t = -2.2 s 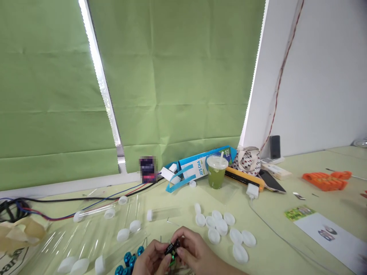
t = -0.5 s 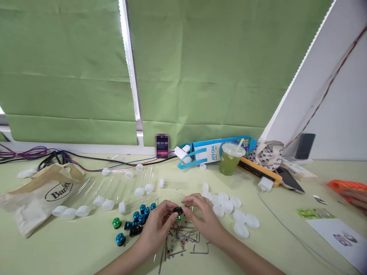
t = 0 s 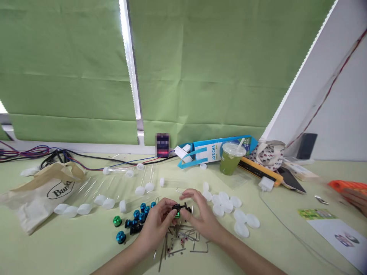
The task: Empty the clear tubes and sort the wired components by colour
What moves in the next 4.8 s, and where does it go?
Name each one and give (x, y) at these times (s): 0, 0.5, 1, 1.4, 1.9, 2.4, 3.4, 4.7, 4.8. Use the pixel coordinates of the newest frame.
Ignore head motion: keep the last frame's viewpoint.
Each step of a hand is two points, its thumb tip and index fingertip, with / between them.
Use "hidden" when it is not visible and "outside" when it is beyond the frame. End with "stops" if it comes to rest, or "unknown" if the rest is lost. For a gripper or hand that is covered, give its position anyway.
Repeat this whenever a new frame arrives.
green and black metal knob: (177, 212) (176, 210) (172, 206) (133, 194) (134, 199) (158, 198) hidden hidden hidden
blue and black metal knob: (153, 205) (153, 205) (153, 205) (153, 205) (154, 212) (179, 199) (184, 209) (180, 201) (179, 197)
small black screw piece: (183, 205) (183, 205) (186, 205) (189, 205) (192, 204) hidden hidden hidden hidden
left hand: (177, 210)/(177, 208) (176, 210)/(176, 208) (172, 205)/(173, 202) (133, 199)/(134, 192) (135, 201)/(140, 197) (157, 201)/(163, 201) (186, 214)/(188, 212) (184, 204)/(184, 199) (182, 201)/(181, 198)
right hand: (186, 211)/(185, 197) (186, 211)/(183, 198) (186, 210)/(181, 207) (183, 213)/(177, 207) (154, 218)/(150, 212) (175, 202)/(178, 200) (186, 219)/(180, 209) (184, 201)/(180, 199) (183, 203)/(178, 195)

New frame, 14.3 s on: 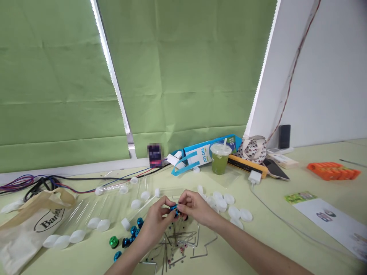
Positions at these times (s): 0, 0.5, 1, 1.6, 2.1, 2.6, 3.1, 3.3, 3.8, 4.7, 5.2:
right hand: (178, 209)/(180, 204) (178, 206)/(180, 203) (178, 208)/(179, 202) (177, 205)/(177, 201) (174, 205)/(177, 199) (174, 206)/(176, 200) (174, 206)/(177, 201) (174, 204)/(177, 201) (175, 205)/(177, 200) (175, 207)/(178, 202) (177, 201)/(178, 201)

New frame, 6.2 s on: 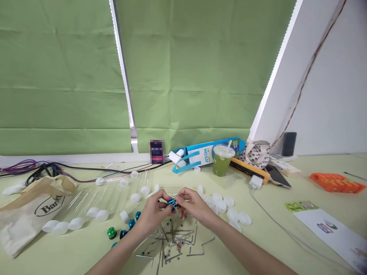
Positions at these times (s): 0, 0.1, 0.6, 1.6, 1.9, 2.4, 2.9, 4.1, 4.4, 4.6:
left hand: (175, 205)/(169, 204) (175, 205)/(169, 204) (175, 206)/(170, 204) (175, 206)/(169, 205) (175, 205)/(170, 204) (175, 202)/(173, 203) (175, 199)/(173, 207) (174, 197)/(169, 212) (170, 193)/(165, 214) (173, 196)/(169, 207)
right hand: (177, 199)/(179, 199) (177, 201)/(179, 200) (177, 204)/(179, 199) (176, 207)/(179, 200) (177, 203)/(178, 200) (176, 207)/(177, 204) (173, 208)/(178, 205) (177, 212)/(173, 214) (173, 211)/(175, 211) (173, 209)/(176, 208)

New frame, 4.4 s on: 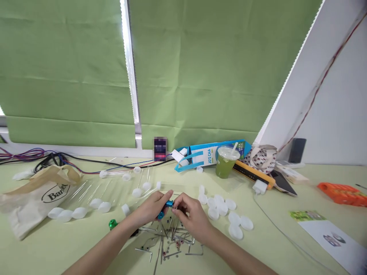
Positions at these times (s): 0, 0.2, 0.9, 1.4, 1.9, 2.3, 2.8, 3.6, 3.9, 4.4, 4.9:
blue and black metal knob: (170, 204) (172, 201) (166, 210) (153, 191) (151, 191) (153, 194) (154, 195) stops
blue and black metal knob: (161, 215) (161, 215) (161, 215) (161, 215) (161, 215) (161, 215) (161, 215) (161, 215) (144, 215) (146, 210) (169, 212)
left hand: (173, 191)/(167, 212) (175, 194)/(170, 205) (173, 191)/(165, 209) (163, 189)/(155, 195) (158, 190)/(155, 192) (158, 192)/(160, 195) (159, 194)/(158, 202) (144, 225)/(146, 212) (143, 216)/(144, 214) (147, 214)/(148, 212) (169, 212)/(168, 210)
right hand: (174, 209)/(176, 209) (175, 207)/(178, 206) (173, 212)/(176, 211) (187, 201)/(181, 201) (180, 207)/(174, 208) (178, 208)/(173, 210) (178, 209)/(173, 209) (177, 208)/(171, 207) (178, 206)/(172, 206) (180, 205)/(175, 207) (174, 224)/(173, 209)

